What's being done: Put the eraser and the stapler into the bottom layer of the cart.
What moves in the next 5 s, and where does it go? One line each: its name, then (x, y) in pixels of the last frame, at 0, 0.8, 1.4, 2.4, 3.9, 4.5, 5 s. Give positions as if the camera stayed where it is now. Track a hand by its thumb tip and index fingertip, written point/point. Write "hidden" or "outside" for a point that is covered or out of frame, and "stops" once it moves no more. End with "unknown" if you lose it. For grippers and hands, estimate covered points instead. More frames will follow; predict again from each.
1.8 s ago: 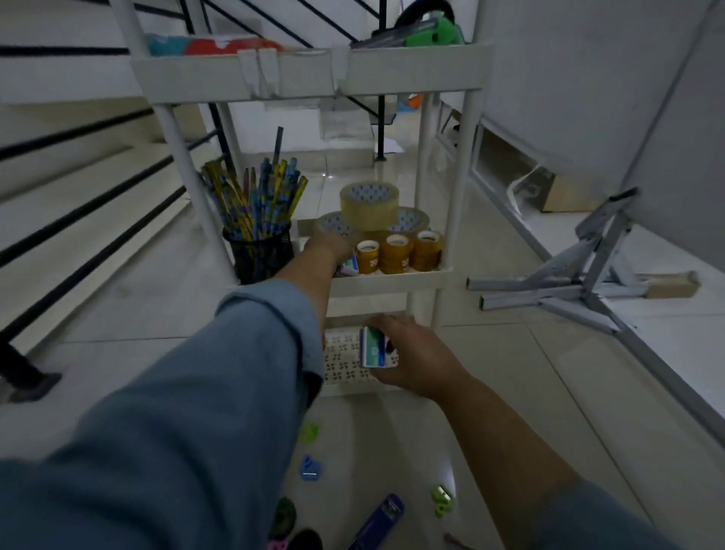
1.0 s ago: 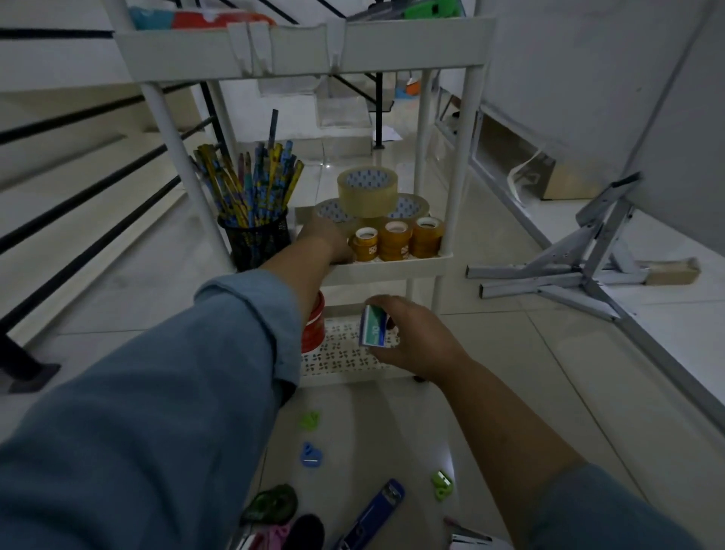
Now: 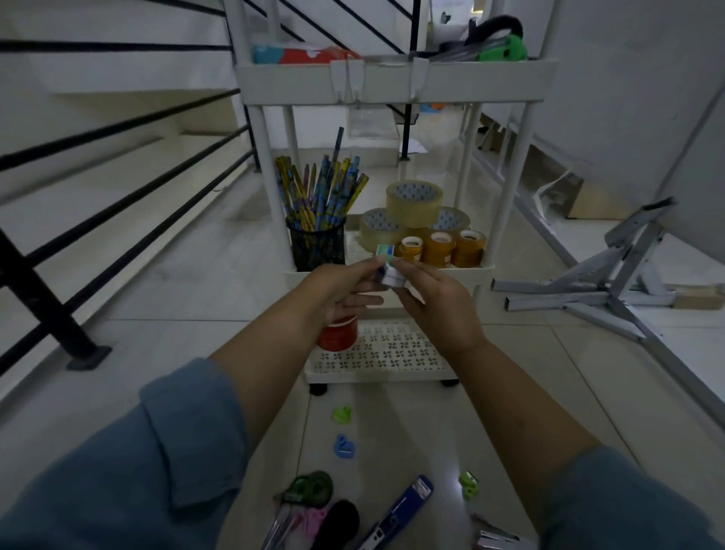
small green and white box: (392, 274) (372, 265) (360, 259) (367, 254) stops
large blue stapler: (394, 516) (394, 516) (394, 516) (381, 535) (352, 425) (379, 409) (398, 344)
left hand: (386, 255)/(388, 277) (351, 288)/(347, 259) (353, 289)/(347, 260) outside/(342, 544) (342, 408)/(357, 413) (379, 393)/(384, 395) (374, 343)/(377, 337)
right hand: (396, 287)/(394, 261) (366, 257)/(362, 242) (364, 256)/(362, 249) (414, 522)/(392, 490) (361, 420)/(359, 410) (397, 404)/(384, 411) (408, 351)/(413, 337)

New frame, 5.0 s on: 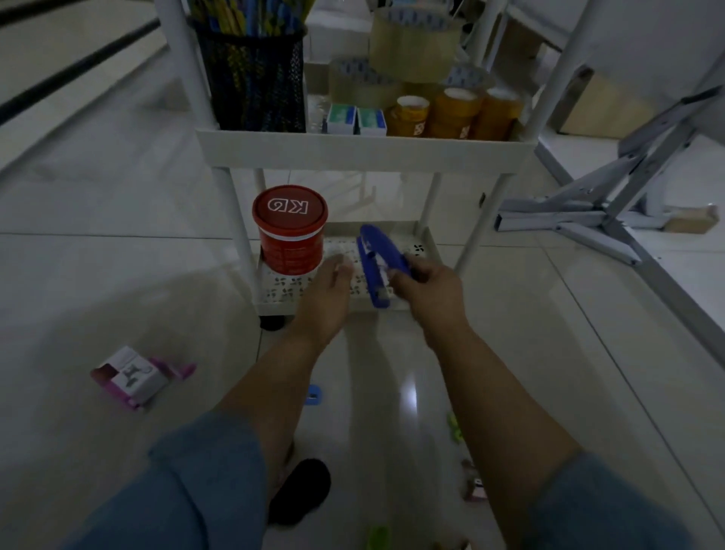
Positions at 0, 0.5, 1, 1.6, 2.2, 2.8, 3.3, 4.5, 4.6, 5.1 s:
large blue stapler: (381, 262) (403, 244) (411, 234) (421, 245) stops
small red-tipped metal stapler: (476, 488) (476, 488) (476, 488) (476, 488) (485, 468) (439, 398) (403, 384) (394, 241) (395, 238) (407, 230)
small orange-tipped metal stapler: hidden hidden hidden hidden outside (359, 450) (366, 394) (348, 267) (349, 269) (355, 272)
left hand: (348, 259)/(351, 253) (356, 308)/(348, 279) (359, 312)/(349, 285) (338, 436)/(342, 410) outside (361, 449)/(356, 449) (365, 379)/(378, 386) (351, 255)/(356, 264) (353, 256)/(358, 264) (354, 262)/(361, 268)
right hand: (395, 271)/(401, 253) (411, 253)/(408, 249) (418, 248)/(427, 231) (408, 451)/(400, 437) (501, 491)/(500, 480) (444, 371)/(429, 383) (413, 374)/(404, 374) (400, 259)/(395, 260) (405, 256)/(398, 255) (391, 258)/(388, 241)

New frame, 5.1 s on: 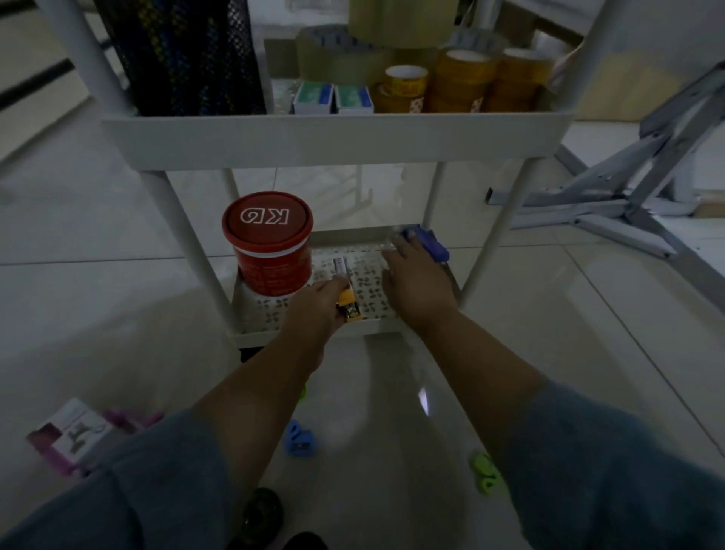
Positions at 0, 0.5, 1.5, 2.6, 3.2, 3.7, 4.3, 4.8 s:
small red-tipped metal stapler: (406, 235) (405, 251) stops
small orange-tipped metal stapler: (346, 290) (385, 258) (396, 255) stops
small pink-tipped metal stapler: hidden hidden hidden outside (242, 542) (275, 462) (304, 383) (326, 395)
yellow-green stapler: outside outside outside outside outside (438, 435) (387, 266) (381, 270)
left hand: (345, 278)/(354, 284) (393, 261)/(398, 267) (393, 236)/(401, 245) outside/(180, 545) (268, 504)/(249, 482) (286, 427)/(286, 422) (306, 359)/(307, 357) (328, 378)/(320, 361)
right hand: (389, 269)/(385, 249) (483, 355)/(499, 327) (479, 357)/(495, 329) (348, 542)/(337, 518) outside (444, 389)/(415, 408) (392, 255)/(397, 275) (388, 271)/(390, 272)

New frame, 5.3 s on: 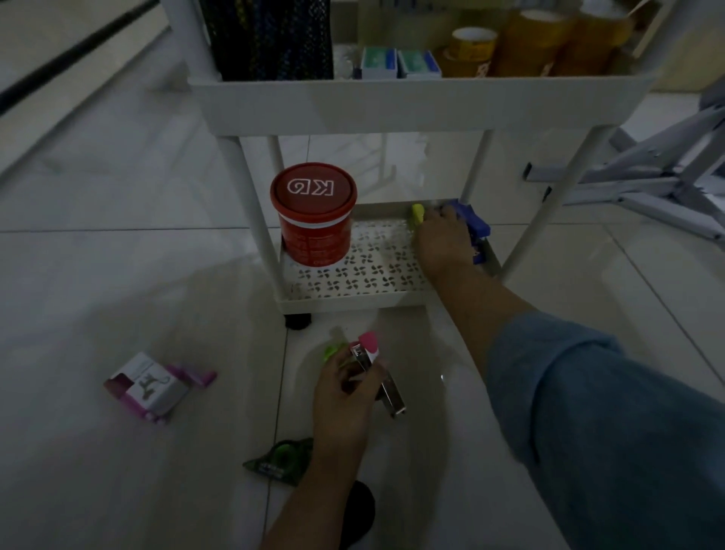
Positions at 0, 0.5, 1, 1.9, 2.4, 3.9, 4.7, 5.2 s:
small pink-tipped metal stapler: (378, 374) (400, 220) (419, 239) (413, 237) stops
small light-blue-tipped metal stapler: hidden hidden hidden hidden hidden (375, 476) (424, 371) (410, 241)
dark blue staple remover: hidden hidden hidden hidden hidden hidden (294, 523) (352, 275)
left hand: (382, 360)/(374, 341) (420, 231)/(397, 204) (432, 262)/(420, 245) (405, 226)/(397, 223) (417, 240)/(407, 226) outside (335, 446)/(296, 463) (369, 264)/(353, 272)
right hand: (426, 229)/(428, 215) (553, 339)/(568, 318) (539, 346)/(559, 321) (537, 348)/(558, 323) (541, 354)/(556, 327) (386, 511)/(373, 492) (439, 378)/(423, 391) (417, 244)/(418, 233)

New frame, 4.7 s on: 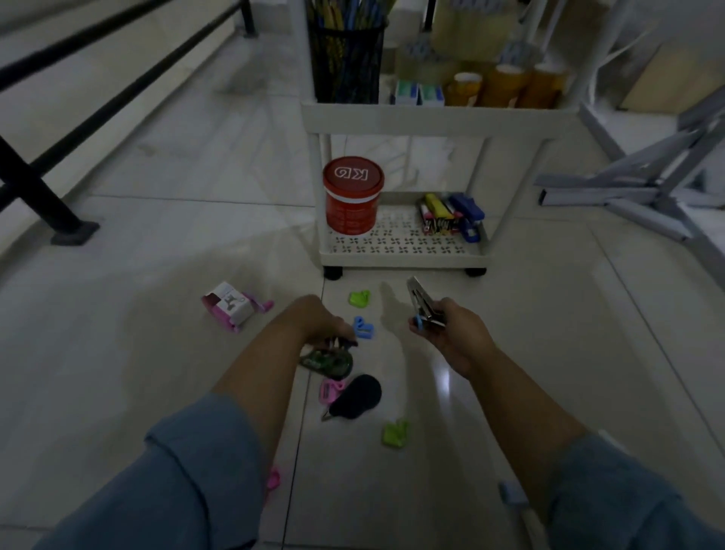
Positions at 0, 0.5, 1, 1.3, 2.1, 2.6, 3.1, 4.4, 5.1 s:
small light-blue-tipped metal stapler: (423, 305) (421, 221) (415, 212) (412, 208) (414, 217) stops
dark blue staple remover: (341, 341) (378, 234) (386, 235) (385, 234) (411, 229) (398, 222) hidden (389, 220) (389, 220)
small green plastic sharpener: (490, 368) (490, 368) hidden hidden hidden hidden hidden (485, 388) hidden
left hand: (359, 336)/(334, 343) (390, 229)/(377, 237) (391, 231)/(381, 224) (390, 230)/(379, 221) (407, 229)/(400, 219) (398, 234)/(397, 211) (401, 225)/(398, 198) (418, 432)/(418, 415) (296, 463)/(243, 450)
right hand: (432, 307)/(420, 313) (426, 221)/(428, 214) (422, 219)/(421, 220) (417, 215)/(416, 203) (452, 322)/(458, 316) (450, 319)/(459, 313) (454, 318)/(457, 316) (483, 385)/(478, 376) (315, 402)/(327, 373)

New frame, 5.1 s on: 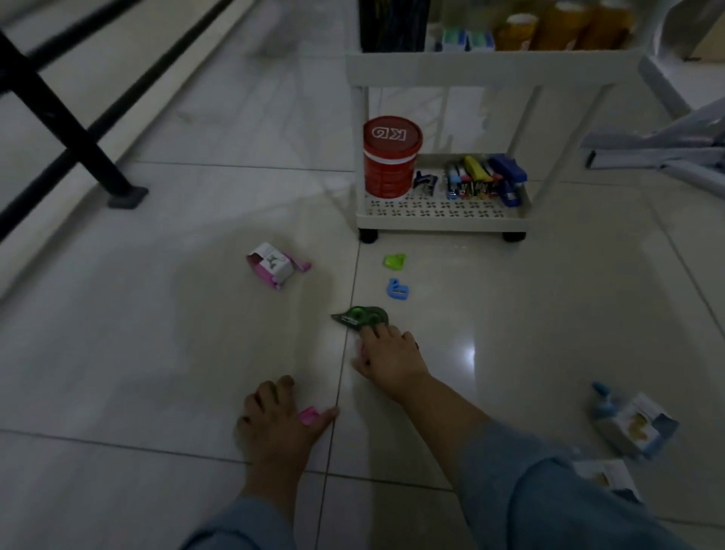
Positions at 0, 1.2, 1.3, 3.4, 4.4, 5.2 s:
small green plastic sharpener: (394, 262) (394, 262) (394, 262) (432, 208) stops
small blue plastic sharpener: (398, 289) (392, 293) (391, 290) (448, 193) (453, 198) (453, 198)
small pink plastic sharpener: (361, 349) (398, 297) (397, 296) hidden (453, 213) (453, 213)
small pink plastic sharpener: (308, 416) (329, 349) (324, 346) (431, 193) stops
green correction tape: (364, 318) (364, 318) (364, 318) (364, 318) (376, 325) (441, 297)
black correction tape: (394, 351) (394, 351) (394, 351) hidden (389, 386) (428, 307)
left hand: (338, 406)/(289, 393) (336, 346)/(336, 340) (330, 342)/(331, 337) (427, 171)/(442, 181) (379, 338)/(374, 307) (427, 282)/(438, 291)
right hand: (355, 354)/(365, 329) (388, 301)/(396, 291) (388, 299)/(394, 290) (449, 201)/(452, 196) (388, 402)/(396, 362) (453, 293)/(452, 289)

